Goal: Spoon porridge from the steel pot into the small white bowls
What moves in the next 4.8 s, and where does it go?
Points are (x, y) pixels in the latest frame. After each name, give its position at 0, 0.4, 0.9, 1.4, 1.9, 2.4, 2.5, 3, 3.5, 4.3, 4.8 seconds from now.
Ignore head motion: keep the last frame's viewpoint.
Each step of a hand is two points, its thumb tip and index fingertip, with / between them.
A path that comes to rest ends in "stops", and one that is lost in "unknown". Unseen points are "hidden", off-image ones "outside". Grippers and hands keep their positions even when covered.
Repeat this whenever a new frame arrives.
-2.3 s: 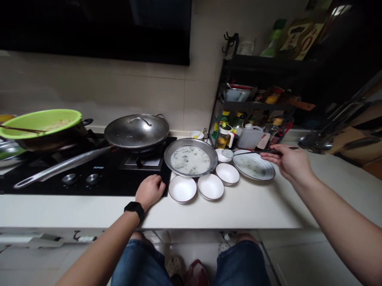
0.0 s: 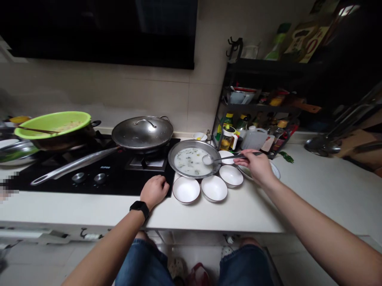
long metal spoon with dark handle: (229, 157) (210, 170) (238, 151) (278, 155) (271, 159) (271, 158) (272, 156) (234, 149) (218, 160) (276, 172) (280, 161)
right hand: (242, 149)/(243, 153) (224, 188)/(215, 184) (250, 147)/(245, 147) (296, 147)/(283, 150) (291, 147)/(280, 151) (293, 149)/(286, 151) (293, 147)/(287, 150) (249, 136)/(250, 140) (227, 168)/(220, 166) (293, 165)/(293, 167) (299, 156)/(302, 157)

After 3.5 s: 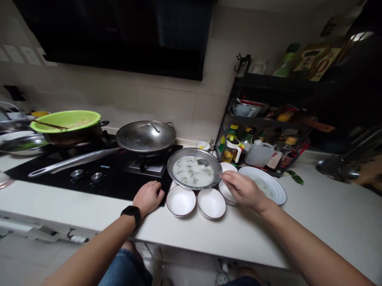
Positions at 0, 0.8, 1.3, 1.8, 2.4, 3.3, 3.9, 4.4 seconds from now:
long metal spoon with dark handle: (217, 172) (282, 193) (287, 182) (241, 164) (218, 173) (281, 194) (284, 178) (232, 165)
right hand: (227, 182)/(219, 180) (302, 187)/(302, 191) (309, 178)/(312, 180) (261, 156)/(264, 158) (231, 182)/(224, 180) (302, 190)/(300, 194) (308, 176)/(310, 177) (249, 155)/(249, 158)

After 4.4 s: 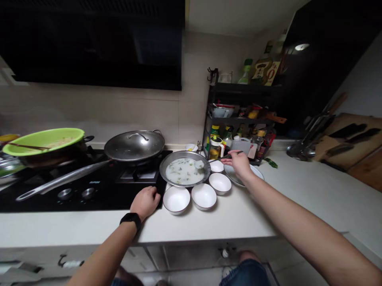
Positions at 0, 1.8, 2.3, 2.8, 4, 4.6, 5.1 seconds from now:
long metal spoon with dark handle: (217, 160) (203, 154) (200, 156) (216, 147) (260, 154) (251, 161) (251, 158)
right hand: (229, 149)/(230, 152) (212, 155)/(206, 155) (209, 156)/(204, 157) (228, 159)/(219, 154) (273, 157)/(266, 159) (263, 158)/(259, 165) (263, 154)/(260, 161)

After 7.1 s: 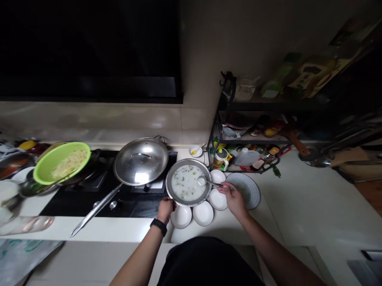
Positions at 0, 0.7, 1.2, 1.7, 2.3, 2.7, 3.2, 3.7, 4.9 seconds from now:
long metal spoon with dark handle: (215, 184) (249, 197) (250, 199) (242, 189) (201, 190) (245, 190) (249, 202) (249, 195) (232, 187)
right hand: (224, 185)/(220, 185) (256, 203)/(253, 202) (271, 204)/(270, 207) (266, 195)/(265, 196) (210, 205)/(202, 202) (256, 198)/(252, 195) (268, 206)/(267, 209) (273, 203)/(271, 204) (241, 199)/(237, 195)

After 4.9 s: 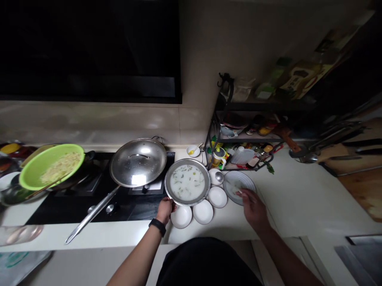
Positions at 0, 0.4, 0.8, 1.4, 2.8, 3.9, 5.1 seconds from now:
long metal spoon with dark handle: (232, 184) (247, 192) (248, 196) (245, 187) (246, 193) (250, 193) (236, 185)
left hand: (174, 200)/(172, 200) (174, 199)/(172, 200) (175, 201)/(174, 198) (177, 205)/(174, 201) (182, 198)/(182, 205) (180, 198)/(179, 206) (176, 199)/(177, 204)
right hand: (241, 195)/(236, 191) (255, 195)/(253, 195) (266, 197)/(264, 199) (262, 186)/(258, 186) (257, 197)/(254, 197) (270, 196)/(269, 198) (248, 195)/(241, 192)

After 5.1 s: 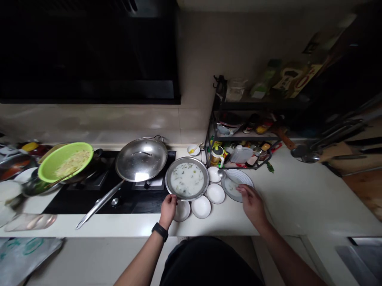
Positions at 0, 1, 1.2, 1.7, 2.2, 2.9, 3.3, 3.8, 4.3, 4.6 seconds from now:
long metal spoon with dark handle: (232, 180) (247, 191) (244, 187) (213, 180) (226, 180) (244, 192) (246, 189) (224, 179) (201, 185) (236, 180)
right hand: (242, 189)/(237, 187) (265, 194)/(266, 196) (262, 189)/(262, 191) (223, 177)/(222, 179) (232, 194)/(225, 190) (261, 194)/(261, 197) (264, 191)/(263, 193) (235, 176)/(235, 179) (210, 197)/(202, 194) (245, 188)/(242, 186)

